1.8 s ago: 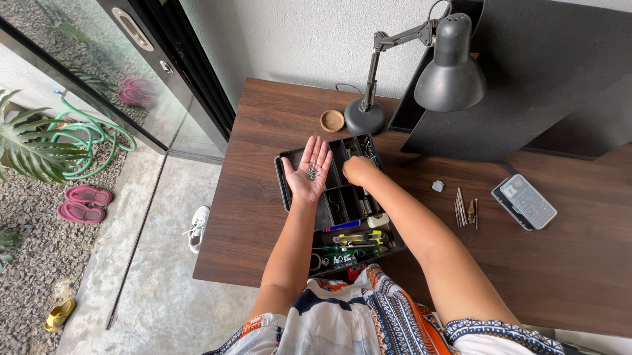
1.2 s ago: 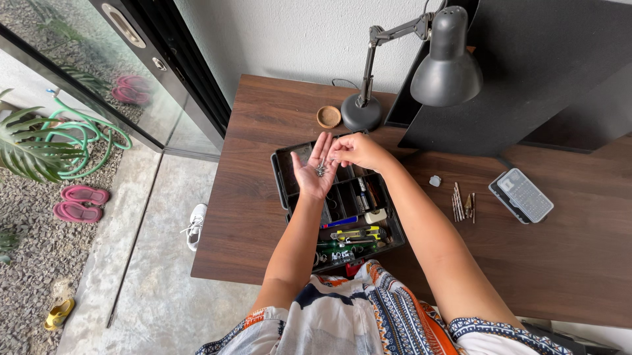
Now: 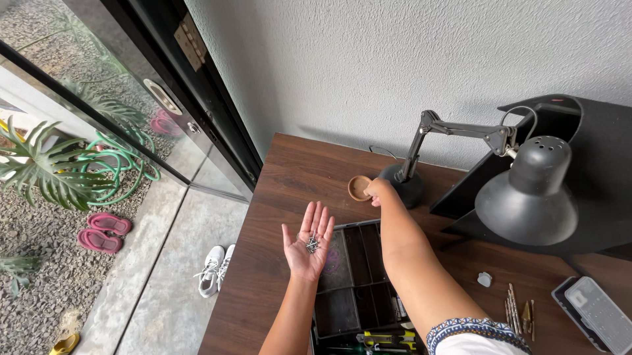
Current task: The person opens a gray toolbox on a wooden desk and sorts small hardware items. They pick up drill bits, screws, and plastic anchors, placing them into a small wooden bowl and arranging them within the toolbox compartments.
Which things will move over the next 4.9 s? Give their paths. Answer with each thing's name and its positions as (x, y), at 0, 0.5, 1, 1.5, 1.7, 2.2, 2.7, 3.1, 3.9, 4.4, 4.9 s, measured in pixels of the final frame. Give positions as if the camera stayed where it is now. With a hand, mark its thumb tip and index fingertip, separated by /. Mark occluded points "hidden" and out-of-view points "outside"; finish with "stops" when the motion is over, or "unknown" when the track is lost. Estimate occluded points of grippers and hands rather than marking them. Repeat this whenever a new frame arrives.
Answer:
small wooden bowl: (360, 187) (372, 197) (411, 273) (463, 315) (453, 311) (381, 270) (358, 247) (365, 240) (378, 240) (368, 235) (366, 238)
handful of silver screws: (312, 243) (324, 239) (386, 280) (459, 327) (453, 318) (381, 277) (357, 252) (366, 245) (380, 245) (367, 240) (367, 242)
left hand: (281, 224)/(312, 203) (296, 219)/(321, 200) (392, 261)/(410, 238) (451, 309)/(470, 281) (419, 310)/(439, 283) (361, 273)/(370, 272) (339, 248)/(347, 248) (346, 243)/(354, 244) (361, 241)/(369, 241) (349, 239)/(357, 237) (349, 240)/(357, 239)
right hand: (364, 194)/(371, 199) (382, 206)/(393, 188) (420, 284)/(423, 264) (474, 324)/(474, 301) (470, 318)/(469, 296) (417, 267)/(418, 259) (399, 243)/(393, 223) (397, 238)/(397, 235) (398, 233)/(397, 222) (401, 239)/(402, 233) (400, 232)/(403, 232)

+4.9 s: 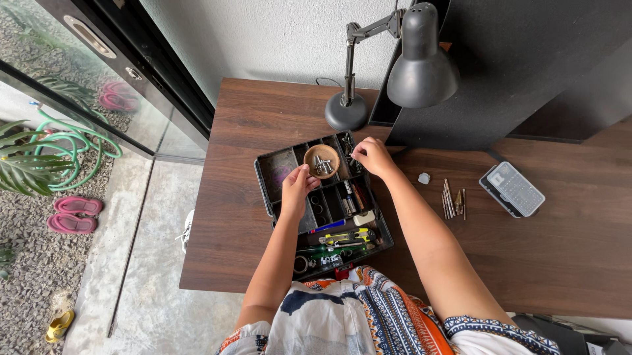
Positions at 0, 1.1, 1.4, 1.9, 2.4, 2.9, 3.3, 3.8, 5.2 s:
small wooden bowl: (321, 162) (320, 162) (321, 162) (321, 162) (324, 163) (326, 162) (319, 162) (323, 164) (360, 167)
handful of silver screws: (322, 166) (320, 166) (321, 166) (321, 166) (324, 167) (326, 165) (319, 166) (323, 168) (359, 170)
left hand: (305, 166)/(313, 166) (304, 168)/(312, 168) (304, 168)/(312, 167) (305, 168)/(313, 168) (307, 167)/(314, 166) (310, 167)/(316, 164) (302, 168)/(310, 166) (306, 169)/(313, 168) (343, 170)/(351, 169)
right hand: (352, 154)/(355, 153) (350, 161)/(345, 150) (351, 159)/(347, 153) (350, 158)/(348, 153) (350, 140)/(349, 141) (350, 152)/(352, 147) (351, 162)/(352, 157) (350, 165)/(349, 160) (405, 160)/(408, 158)

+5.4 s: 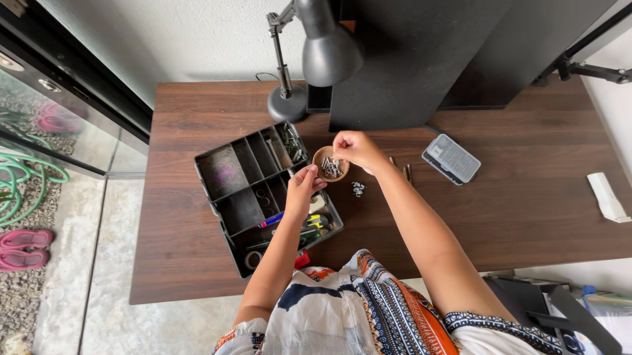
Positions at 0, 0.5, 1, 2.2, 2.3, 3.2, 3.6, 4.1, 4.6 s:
small wooden bowl: (331, 164) (352, 161) (340, 167) (260, 167) (260, 166) (274, 158) (275, 157) (273, 156) (264, 157)
handful of silver screws: (331, 167) (353, 165) (342, 171) (261, 171) (261, 170) (274, 162) (276, 161) (274, 159) (265, 161)
green plastic wall anchor: (337, 156) (373, 152) hidden (368, 197) stops
left hand: (313, 167)/(321, 166) (336, 166)/(343, 164) (324, 174)/(331, 172) (243, 175)/(252, 174) (244, 174)/(252, 172) (256, 165)/(265, 163) (258, 163)/(268, 160) (256, 162)/(265, 160) (248, 165)/(256, 162)
right hand: (335, 154)/(339, 152) (368, 145)/(364, 139) (378, 192)/(380, 191) (293, 158)/(292, 152) (292, 157)/(292, 152) (281, 147)/(281, 143) (276, 151)/(272, 142) (363, 191)/(365, 186) (327, 164)/(329, 157)

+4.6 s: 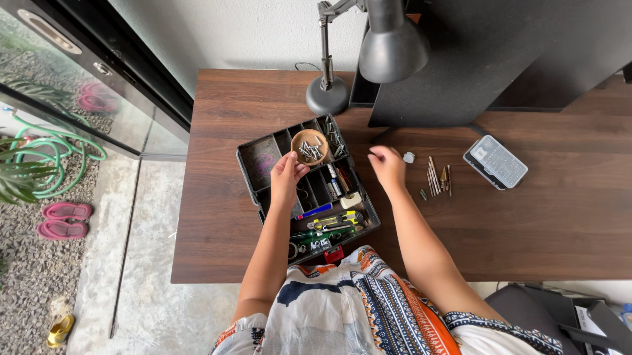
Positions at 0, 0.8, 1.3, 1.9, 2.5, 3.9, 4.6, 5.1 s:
small wooden bowl: (309, 147) (306, 152) (323, 149) (329, 153) (322, 154) (314, 155) (317, 153) (323, 153)
handful of silver screws: (310, 151) (307, 155) (323, 152) (329, 156) (323, 158) (314, 159) (317, 157) (323, 157)
green plastic wall anchor: hidden hidden (351, 160) (413, 184) (426, 193) stops
left hand: (293, 154)/(301, 151) (289, 158)/(297, 157) (306, 153)/(314, 153) (312, 158)/(320, 157) (305, 161)/(312, 159) (297, 164)/(304, 161) (300, 158)/(308, 156) (305, 158)/(313, 156)
right hand: (370, 157)/(373, 150) (351, 167)/(349, 159) (353, 161)/(352, 155) (414, 188)/(417, 188) (357, 161)/(357, 155) (354, 158)/(354, 148) (355, 140)/(357, 137) (351, 136)/(353, 134)

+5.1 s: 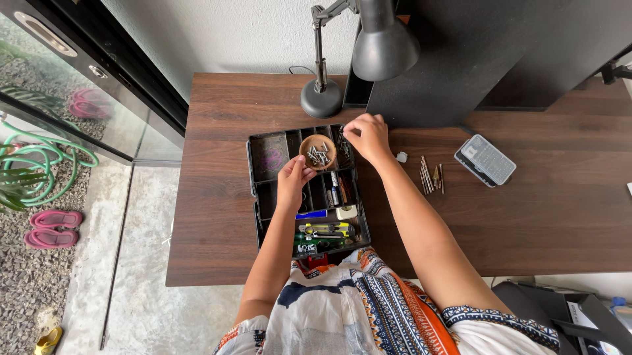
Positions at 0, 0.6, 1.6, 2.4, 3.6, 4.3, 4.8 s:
right hand: (345, 135)/(347, 133) (344, 152)/(343, 149) (347, 140)/(346, 133) (347, 147)/(349, 147) (327, 154)/(332, 153) (345, 147)/(346, 144) (343, 147)/(344, 147)

